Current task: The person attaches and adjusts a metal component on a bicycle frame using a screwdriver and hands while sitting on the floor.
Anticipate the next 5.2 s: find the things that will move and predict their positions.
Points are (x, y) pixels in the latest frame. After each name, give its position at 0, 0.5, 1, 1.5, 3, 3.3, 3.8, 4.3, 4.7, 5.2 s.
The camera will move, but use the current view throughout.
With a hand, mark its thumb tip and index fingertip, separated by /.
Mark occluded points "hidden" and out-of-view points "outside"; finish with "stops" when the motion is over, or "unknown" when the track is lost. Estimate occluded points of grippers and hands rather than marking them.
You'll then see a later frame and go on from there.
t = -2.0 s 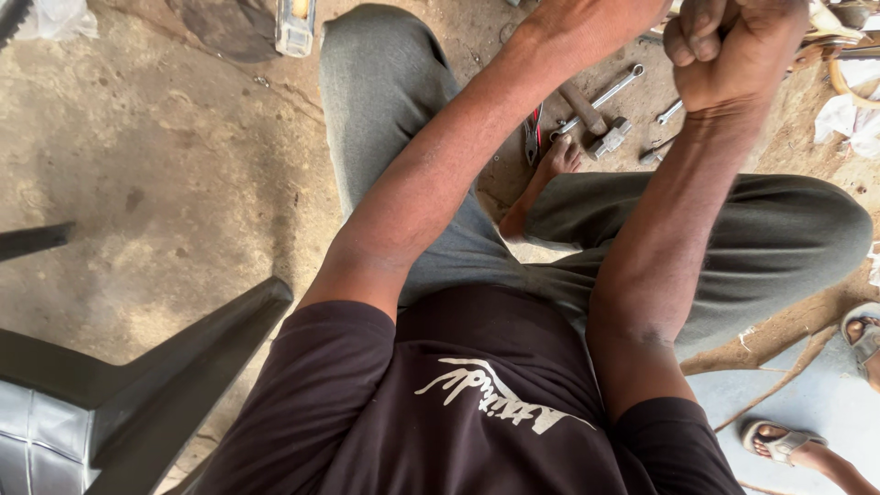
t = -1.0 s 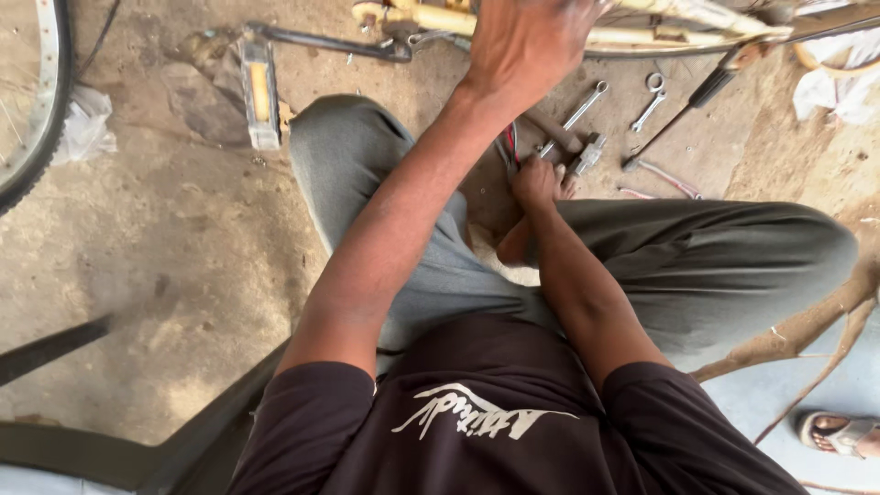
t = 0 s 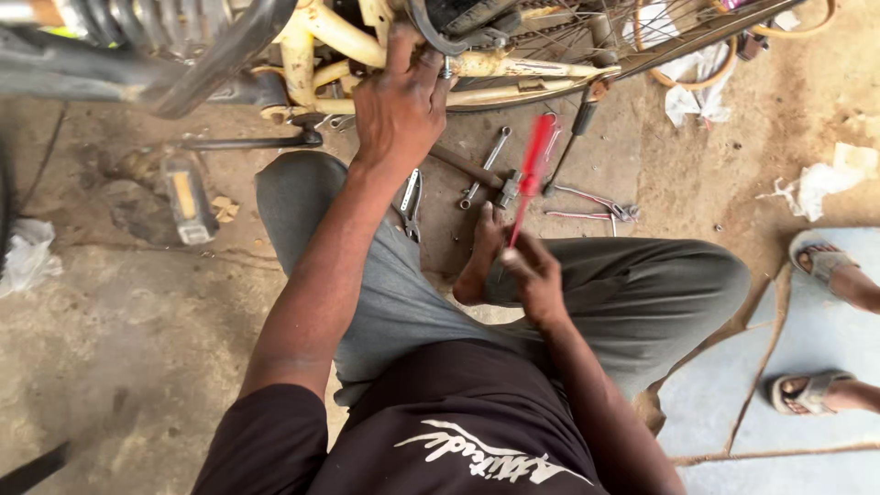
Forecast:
red-handled screwdriver: (529, 179) (472, 209) (466, 196) (468, 196) (490, 114) (482, 103) (477, 105) (509, 152) (458, 192) (455, 193)
left hand: (447, 76)/(435, 49) (449, 80)/(433, 49) (445, 80)/(443, 40) (449, 79)/(439, 46) (433, 87)/(433, 59) (442, 88)/(434, 34) (445, 88)/(439, 34) (454, 73)/(447, 33) (451, 72)/(445, 36) (449, 72)/(441, 43)
right hand: (504, 252)/(506, 225) (464, 258)/(485, 217) (463, 241)/(477, 212) (452, 242)/(484, 208) (462, 122)/(457, 58) (457, 82)/(454, 46) (460, 85)/(458, 52) (495, 135)/(493, 116) (454, 192)/(458, 173) (454, 178)/(453, 168)

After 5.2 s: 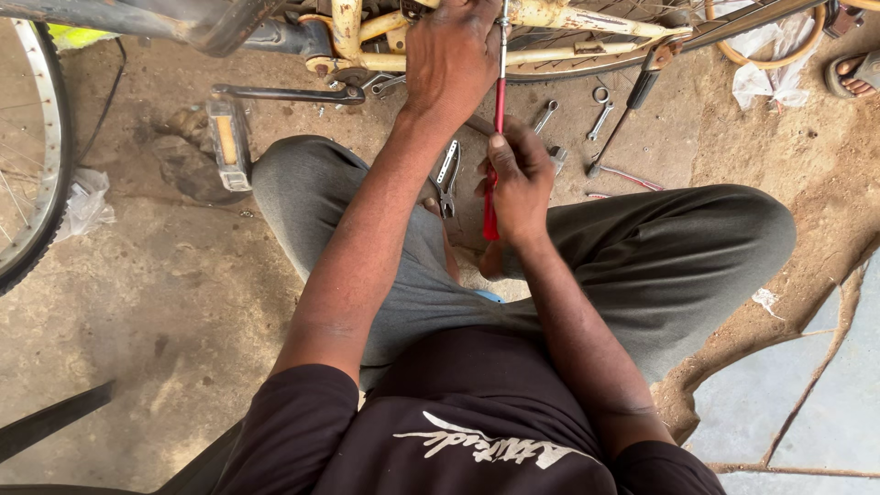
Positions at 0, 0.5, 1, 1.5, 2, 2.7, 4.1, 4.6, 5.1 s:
red-handled screwdriver: (496, 151) (496, 145) (489, 143) (492, 151) (484, 148) (488, 146) (501, 150) (494, 206) (512, 182)
right hand: (495, 140)/(493, 131) (492, 125)/(494, 129) (494, 112)/(489, 121) (502, 110)/(493, 121) (504, 97)/(493, 104) (496, 102)/(498, 106) (521, 75)/(502, 77) (527, 119)/(520, 132) (490, 229)/(523, 162)

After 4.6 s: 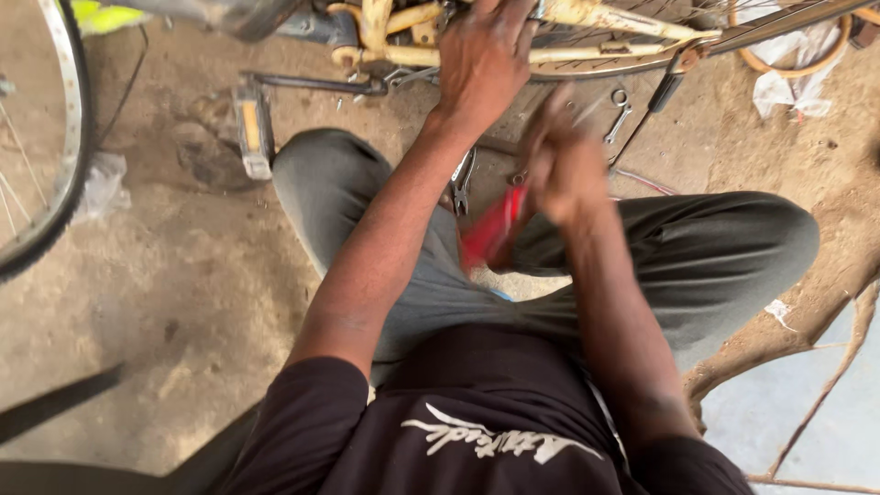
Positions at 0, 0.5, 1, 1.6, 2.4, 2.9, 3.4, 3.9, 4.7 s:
red-handled screwdriver: (516, 202) (535, 178) (536, 152) (540, 143) (532, 142) (535, 137) (525, 147) stops
left hand: (530, 22)/outside (535, 33)/outside (545, 32)/outside (530, 31)/outside (541, 27)/outside (537, 25)/outside (528, 32)/(526, 3) (534, 32)/(526, 1) (531, 35)/(520, 6)
right hand: (553, 115)/(546, 127) (511, 225)/(547, 159) (529, 196)/(547, 158) (538, 205)/(557, 174) (515, 202)/(543, 171) (537, 195)/(538, 182) (554, 180)/(524, 186) (560, 179)/(522, 202) (557, 183)/(518, 198)

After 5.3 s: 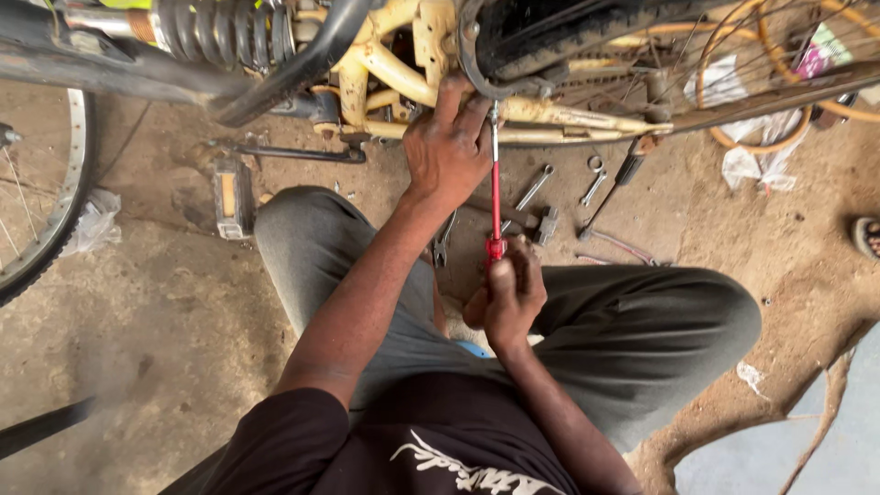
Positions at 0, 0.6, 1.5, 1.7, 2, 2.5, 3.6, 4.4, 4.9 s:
red-handled screwdriver: (496, 217) (484, 217) (482, 216) (482, 214) (483, 209) (471, 213) (421, 155) stops
left hand: (491, 119)/(484, 100) (488, 118)/(475, 96) (487, 117)/(478, 93) (487, 118)/(479, 93) (481, 116)/(474, 94) (479, 123)/(472, 92) (446, 119)/(426, 63) (453, 113)/(444, 83) (320, 258)/(301, 242)
right hand: (502, 264)/(506, 245) (500, 264)/(487, 255) (499, 250)/(478, 249) (495, 257)/(486, 243) (509, 244)/(497, 244) (489, 257)/(474, 238) (474, 124)/(541, 93) (470, 123)/(542, 86) (597, 253)/(605, 215)

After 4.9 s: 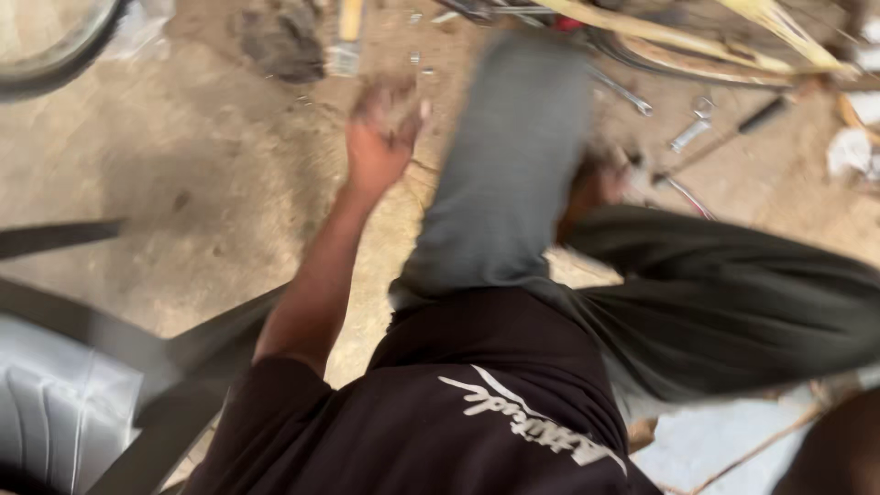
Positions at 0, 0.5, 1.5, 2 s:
left hand: (425, 116)/(411, 91) (424, 169)/(413, 145) (679, 124)/(697, 54) (682, 168)/(720, 122)
right hand: (767, 183)/(796, 141) (857, 304)/(875, 282) outside (506, 283)/(500, 255)

